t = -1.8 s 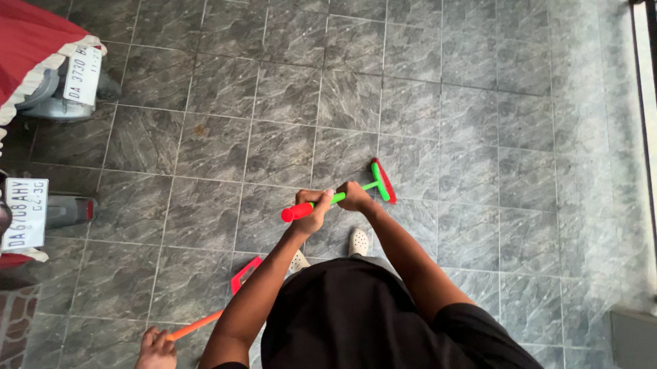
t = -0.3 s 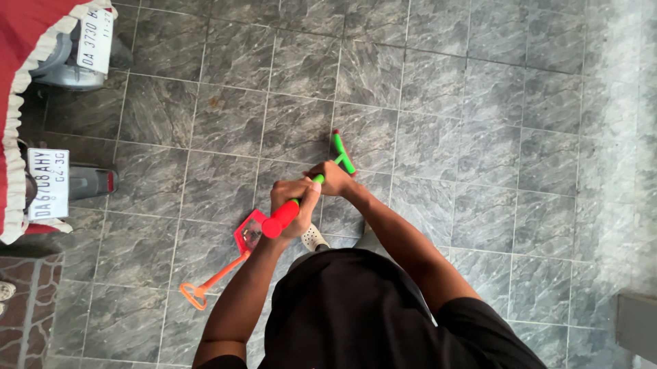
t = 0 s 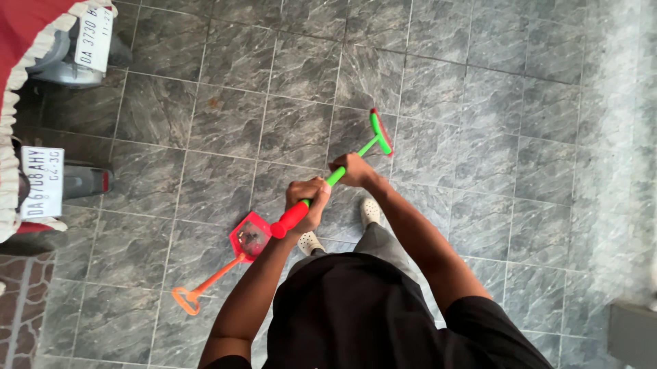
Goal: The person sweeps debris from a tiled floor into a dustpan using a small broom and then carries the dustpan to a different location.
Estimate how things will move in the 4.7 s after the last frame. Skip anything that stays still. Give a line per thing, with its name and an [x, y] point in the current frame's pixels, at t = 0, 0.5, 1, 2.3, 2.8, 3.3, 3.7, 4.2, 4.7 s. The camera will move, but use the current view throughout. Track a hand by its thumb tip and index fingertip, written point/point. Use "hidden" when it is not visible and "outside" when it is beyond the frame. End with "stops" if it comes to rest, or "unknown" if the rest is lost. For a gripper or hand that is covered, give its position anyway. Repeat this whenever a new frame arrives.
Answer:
green and red broom: [338, 174] [369, 180] [325, 201] [387, 188] [387, 191] [342, 195] [305, 199] [360, 180] [344, 191]
left hand: [327, 184]/[317, 202] [365, 192]/[355, 205] [320, 210]/[314, 228] [382, 200]/[378, 211] [384, 203]/[377, 215] [335, 202]/[331, 218] [297, 207]/[294, 223] [354, 199]/[344, 212] [343, 206]/[328, 220]
right hand: [333, 174]/[335, 172] [362, 175]/[369, 177] [319, 200]/[326, 199] [378, 183]/[385, 185] [379, 188]/[387, 190] [335, 195]/[342, 195] [301, 204]/[305, 202] [357, 176]/[364, 176] [342, 190]/[349, 188]

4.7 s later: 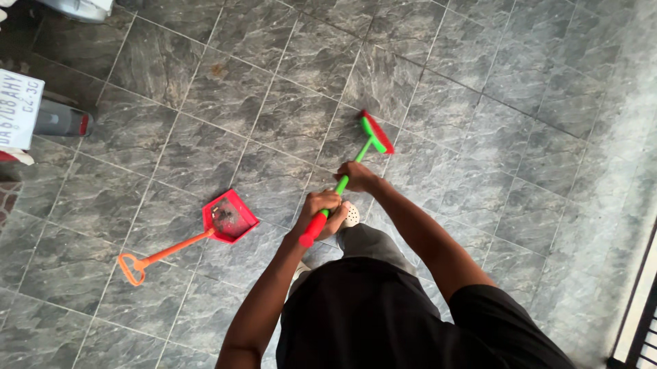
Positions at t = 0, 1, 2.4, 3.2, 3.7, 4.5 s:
green and red broom: [343, 183] [354, 171] [332, 175] [363, 172] [358, 176] [312, 188]
left hand: [347, 204]/[329, 214] [354, 189]/[342, 198] [330, 195]/[319, 205] [360, 193]/[352, 199] [353, 197]/[348, 201] [308, 210]/[298, 219]
right hand: [336, 179]/[342, 179] [345, 166]/[352, 168] [327, 176]/[327, 172] [352, 167]/[359, 169] [347, 171]/[354, 173] [304, 185]/[311, 185]

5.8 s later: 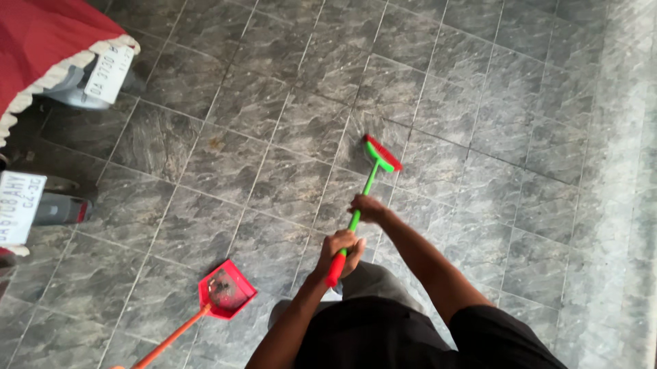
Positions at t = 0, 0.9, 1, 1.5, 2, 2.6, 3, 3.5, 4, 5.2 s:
green and red broom: [356, 217] [296, 238] [300, 233] [348, 208] [353, 221] [296, 241] [310, 250] [361, 245] [286, 251] [278, 213]
left hand: [363, 241]/[348, 252] [298, 261]/[284, 276] [299, 259]/[285, 274] [353, 251]/[339, 257] [354, 246]/[350, 252] [298, 267]/[292, 279] [308, 285]/[304, 298] [359, 280]/[355, 279] [274, 273]/[263, 284] [261, 239]/[250, 242]
right hand: [343, 212]/[352, 210] [288, 235]/[295, 235] [293, 228]/[300, 226] [342, 201]/[349, 201] [341, 215]/[350, 213] [287, 237]/[295, 237] [307, 246]/[313, 243] [351, 239]/[358, 239] [283, 244]/[291, 244] [276, 210]/[288, 210]

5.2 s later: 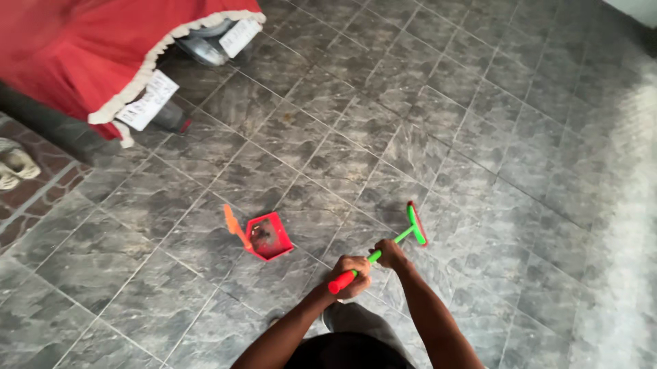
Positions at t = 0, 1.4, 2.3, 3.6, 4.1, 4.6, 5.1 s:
green and red broom: [376, 255] [333, 262] [374, 269] [357, 241] [363, 237] [322, 237] [342, 229]
left hand: [368, 279]/[358, 279] [339, 284]/[325, 290] [377, 291]/[372, 296] [346, 267]/[343, 271] [367, 269]/[354, 271] [330, 258]/[316, 264] [345, 247]/[337, 250]
right hand: [363, 249]/[374, 252] [321, 263]/[328, 264] [361, 267]/[369, 268] [351, 239]/[356, 239] [350, 238]/[361, 238] [310, 239]/[318, 237] [333, 233]/[338, 232]

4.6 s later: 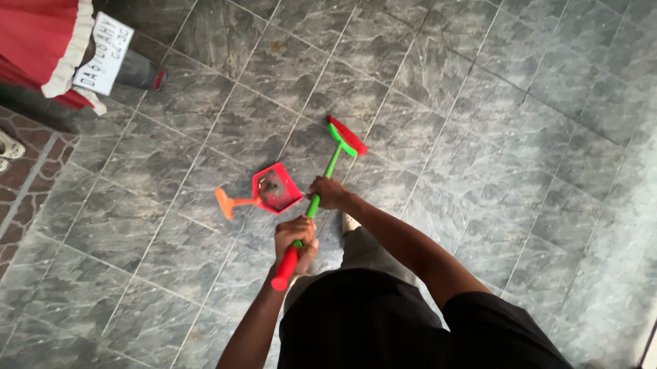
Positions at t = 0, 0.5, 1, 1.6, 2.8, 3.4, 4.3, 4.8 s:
green and red broom: [314, 203] [336, 191] [360, 170] [359, 162] [346, 187] [395, 186] [344, 188] [373, 180]
left hand: [317, 240]/[303, 247] [334, 226]/[326, 229] [359, 214]/[351, 217] [363, 203]/[348, 210] [344, 233]/[335, 235] [392, 209]/[376, 220] [316, 215]/[310, 231] [359, 203]/[363, 204]
right hand: [307, 198]/[315, 195] [331, 188]/[337, 187] [352, 168]/[361, 163] [349, 164]/[358, 157] [344, 187]/[343, 182] [391, 185]/[389, 182] [333, 183]/[339, 186] [364, 174]/[372, 176]

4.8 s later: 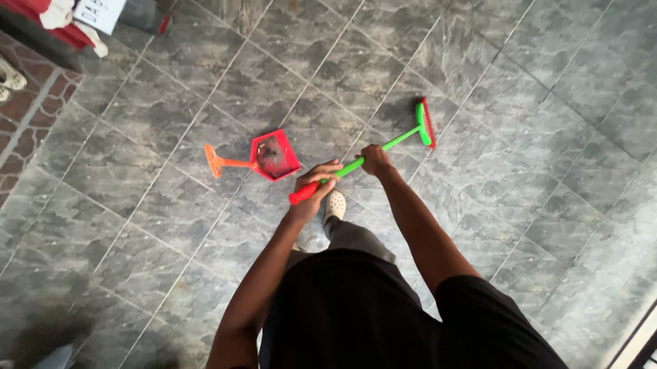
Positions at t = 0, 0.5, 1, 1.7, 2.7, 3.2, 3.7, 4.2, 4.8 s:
green and red broom: [357, 163] [320, 171] [299, 173] [324, 176] [320, 168] [351, 151] [320, 173] [295, 187] [363, 177]
left hand: [334, 182]/[338, 184] [299, 200]/[287, 203] [282, 204]/[268, 215] [315, 200]/[296, 210] [291, 202]/[281, 212] [348, 194]/[334, 198] [314, 208]/[297, 225] [271, 217]/[266, 231] [346, 185]/[343, 195]
right hand: [352, 157]/[360, 160] [318, 162]/[327, 164] [297, 167]/[299, 166] [323, 167]/[329, 166] [324, 163]/[326, 161] [346, 145]/[353, 144] [321, 168]/[325, 164] [302, 179]/[303, 177] [369, 175]/[367, 172]

